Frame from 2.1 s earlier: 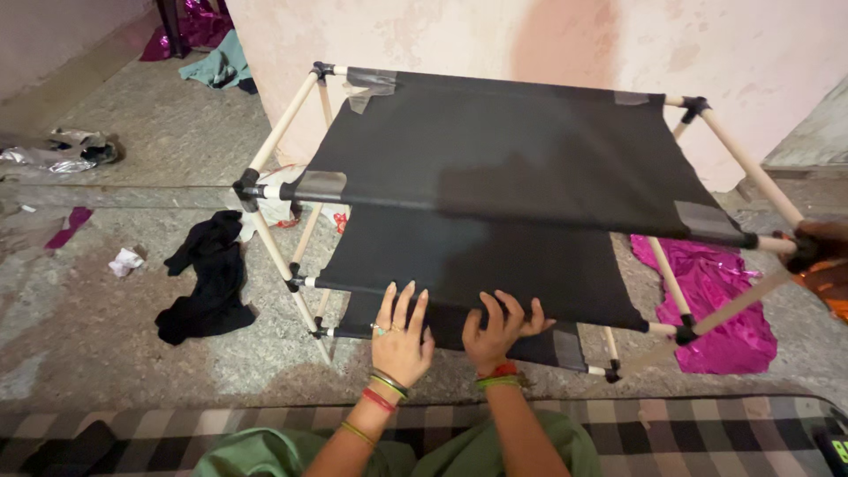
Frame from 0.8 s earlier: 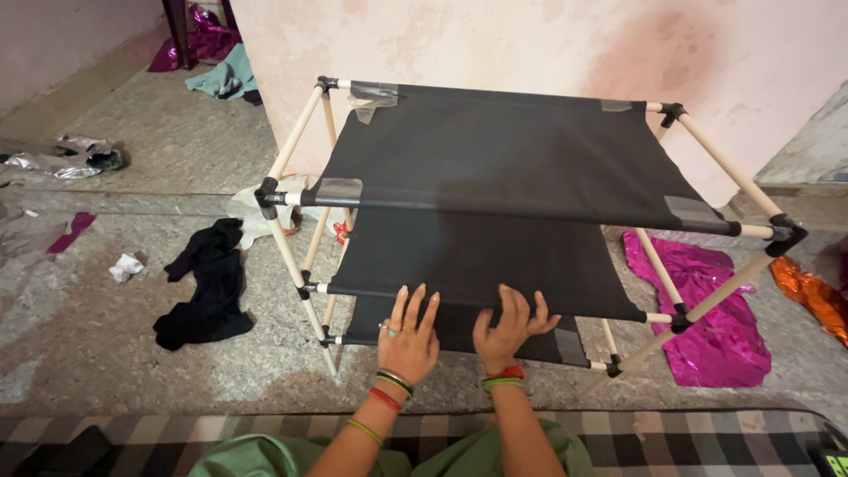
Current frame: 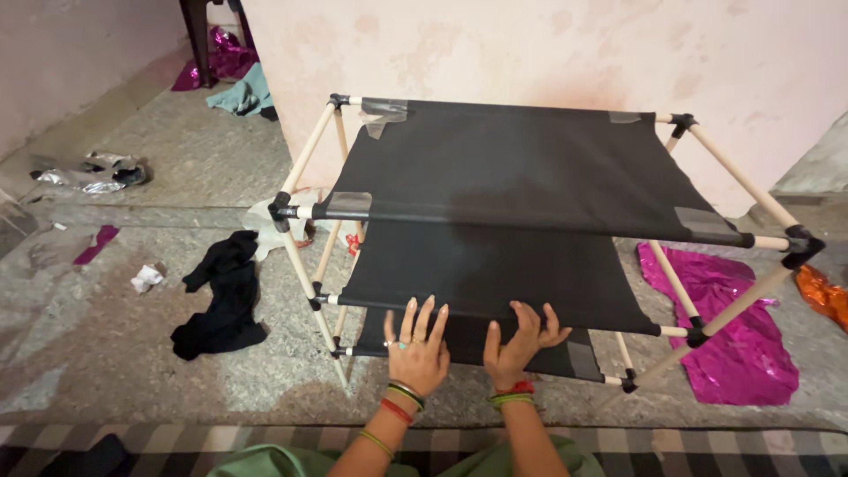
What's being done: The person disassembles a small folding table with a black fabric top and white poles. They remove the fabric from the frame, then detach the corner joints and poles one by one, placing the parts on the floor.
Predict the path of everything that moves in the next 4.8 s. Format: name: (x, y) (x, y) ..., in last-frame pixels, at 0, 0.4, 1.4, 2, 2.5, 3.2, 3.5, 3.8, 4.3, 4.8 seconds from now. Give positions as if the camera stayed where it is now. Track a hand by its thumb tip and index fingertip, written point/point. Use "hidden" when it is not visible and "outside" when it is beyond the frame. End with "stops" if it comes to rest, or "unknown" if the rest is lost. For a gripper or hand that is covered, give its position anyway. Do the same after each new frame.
left hand: (441, 343)/(443, 306) (440, 339)/(445, 305) (439, 341)/(445, 307) (441, 345)/(444, 308) (445, 349)/(447, 308) (442, 349)/(444, 308) (442, 349)/(445, 308) (443, 348)/(443, 311) (412, 334)/(417, 296) (417, 339)/(423, 323)
right hand: (494, 319)/(514, 303) (494, 318)/(499, 306) (507, 317)/(534, 293) (507, 323)/(509, 308) (506, 331)/(513, 308) (504, 330)/(510, 309) (503, 331)/(510, 306) (614, 445)/(616, 433) outside outside/(641, 467)

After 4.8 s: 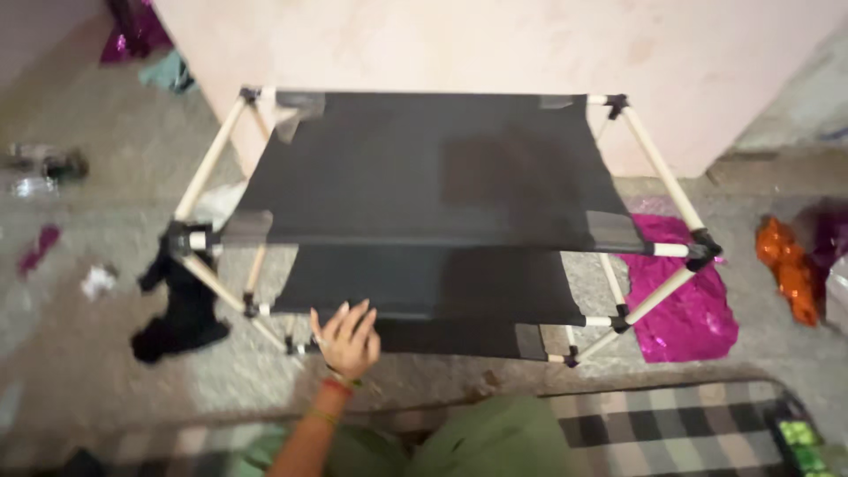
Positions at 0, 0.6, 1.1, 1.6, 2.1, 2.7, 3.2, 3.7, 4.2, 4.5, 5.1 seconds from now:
white pole rack frame with black shelves: (431, 268) (431, 268) (431, 268) (431, 268) (431, 268) (431, 268) (431, 268) (417, 277) (405, 274) (406, 273) (417, 264)
black fabric top panel with two rods: (435, 166) (435, 166) (435, 166) (435, 166) (435, 166) (435, 166) (435, 166) (435, 166) (407, 182) (415, 179) (421, 173)
left hand: (369, 326)/(373, 310) (351, 335)/(351, 323) (387, 334)/(386, 330) (400, 340)/(387, 326) (392, 347)/(388, 330) (397, 354)/(389, 324) (226, 272)/(203, 258) (236, 176)/(259, 157) (260, 176)/(271, 196) (259, 167)/(278, 182) (260, 188)/(241, 150)
right hand: (589, 434)/(589, 418) (595, 436)/(595, 415) outside outside outside outside (441, 273)/(435, 236) (350, 287)/(333, 258) (251, 250)/(262, 243) (268, 248)/(277, 240) (241, 253)/(265, 238)

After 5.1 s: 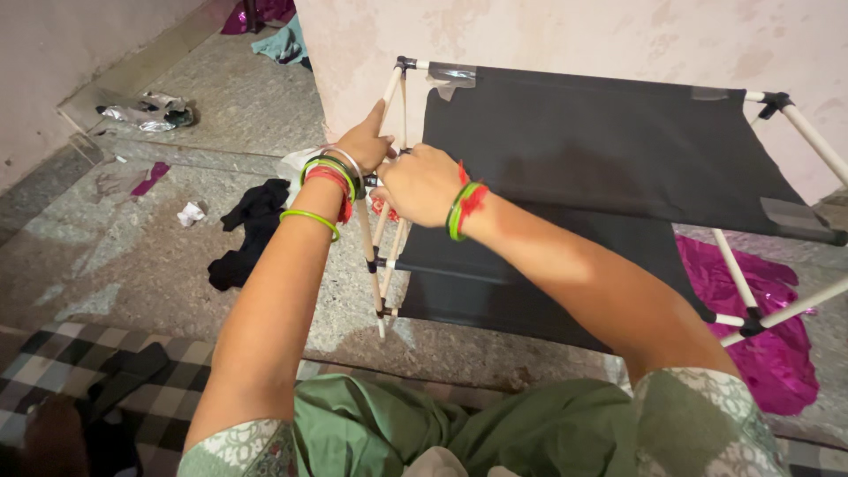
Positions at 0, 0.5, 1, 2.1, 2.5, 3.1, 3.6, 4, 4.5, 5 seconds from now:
left hand: (387, 142)/(376, 104) (390, 142)/(379, 102) (390, 145)/(377, 102) (388, 141)/(378, 97) (387, 142)/(380, 97) (388, 139)/(378, 95) (386, 137)/(376, 94) (387, 124)/(377, 95) (385, 121)/(382, 96) (379, 121)/(378, 96)
right hand: (381, 194)/(401, 185) (381, 195)/(395, 182) (373, 185)/(393, 188) (384, 184)/(384, 171) (384, 181)/(388, 174) (370, 185)/(393, 199) (375, 190)/(395, 172) (380, 185)/(384, 167) (379, 183)/(375, 170) (374, 189)/(368, 167)

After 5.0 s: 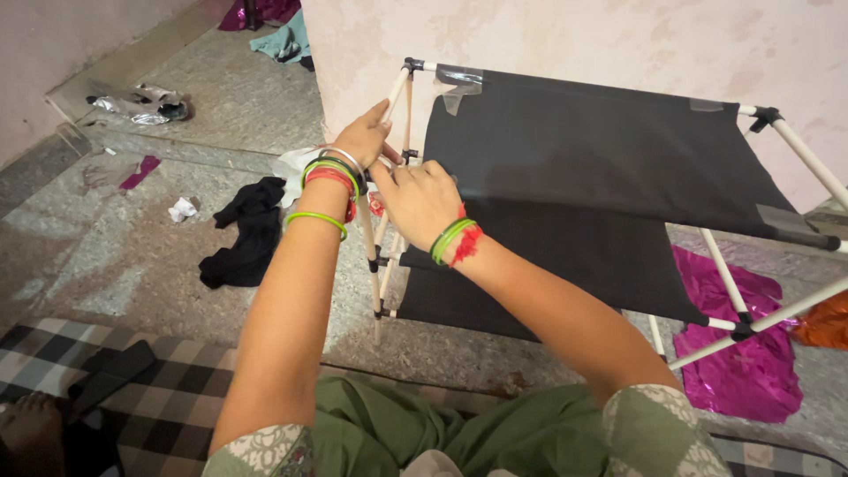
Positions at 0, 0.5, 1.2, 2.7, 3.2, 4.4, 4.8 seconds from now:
white pole rack frame with black shelves: (543, 236) (540, 236) (554, 236) (547, 258) (551, 262) (547, 269) (542, 272)
left hand: (388, 125)/(387, 101) (388, 123)/(386, 100) (324, 109)/(304, 87) (378, 253)/(382, 242) (382, 252)/(386, 246) (380, 326)/(379, 308) (380, 327)/(380, 309)
right hand: (385, 191)/(380, 169) (427, 209)/(409, 185) (461, 288)/(452, 270) (463, 294)/(452, 290) (459, 294)/(457, 297) (457, 338)/(447, 324) (453, 340)/(442, 324)

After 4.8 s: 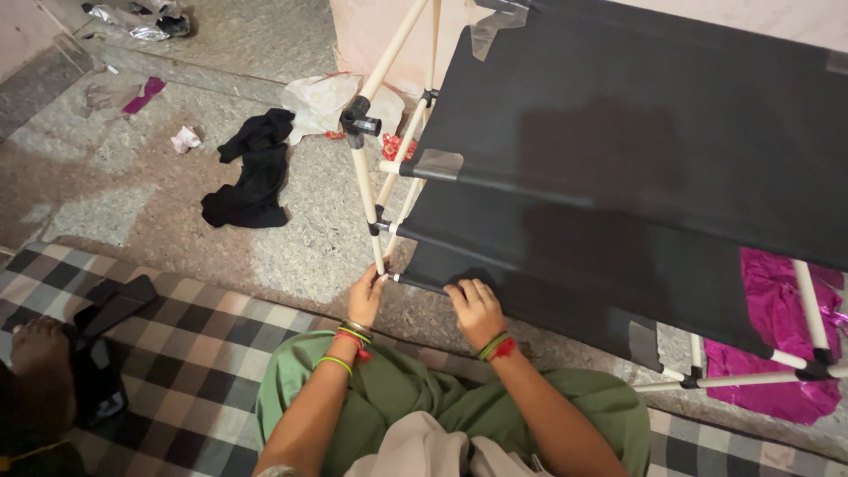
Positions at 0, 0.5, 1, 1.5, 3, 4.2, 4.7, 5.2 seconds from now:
white pole rack frame with black shelves: (570, 238) (583, 233) (567, 222) (546, 201) (592, 190) (594, 202) (592, 208) (601, 206)
black fabric top panel with two rods: (643, 117) (643, 117) (643, 117) (612, 94) (693, 92) (704, 97) (718, 113) (696, 103)
left hand: (384, 278)/(385, 259) (394, 286)/(393, 270) (385, 272)/(380, 255) (381, 266)/(370, 252) (578, 261)/(617, 244) (789, 201)/(773, 181) outside outside
right hand: (459, 303)/(449, 285) (450, 303)/(448, 300) (735, 364)/(785, 385) (656, 311)/(696, 313) outside outside stops

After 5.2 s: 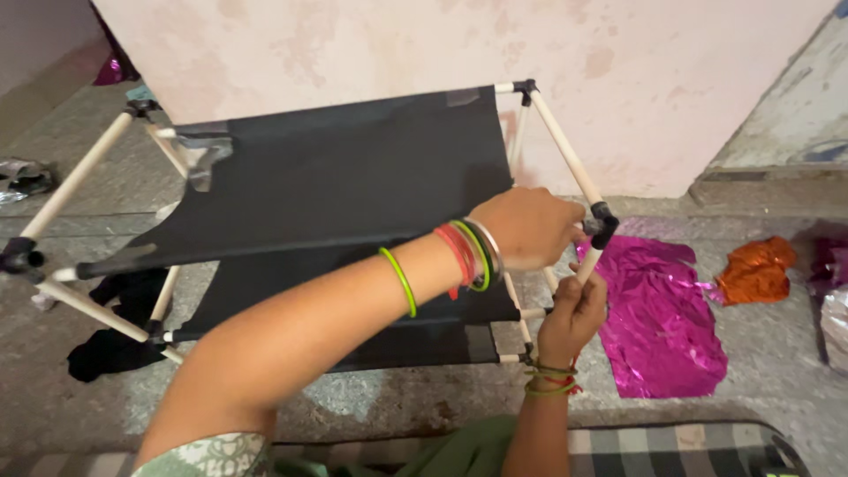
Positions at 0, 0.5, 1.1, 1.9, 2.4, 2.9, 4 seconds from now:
black fabric top panel with two rods: (338, 179) (346, 183) (330, 201) (365, 190) (359, 188) (363, 194) (351, 186)
left hand: (575, 231)/(569, 230) (567, 238)/(542, 237) (527, 266)/(524, 257) (584, 270)/(579, 262) (446, 141)/(448, 122) (410, 109)/(408, 113) (403, 103)/(400, 101)

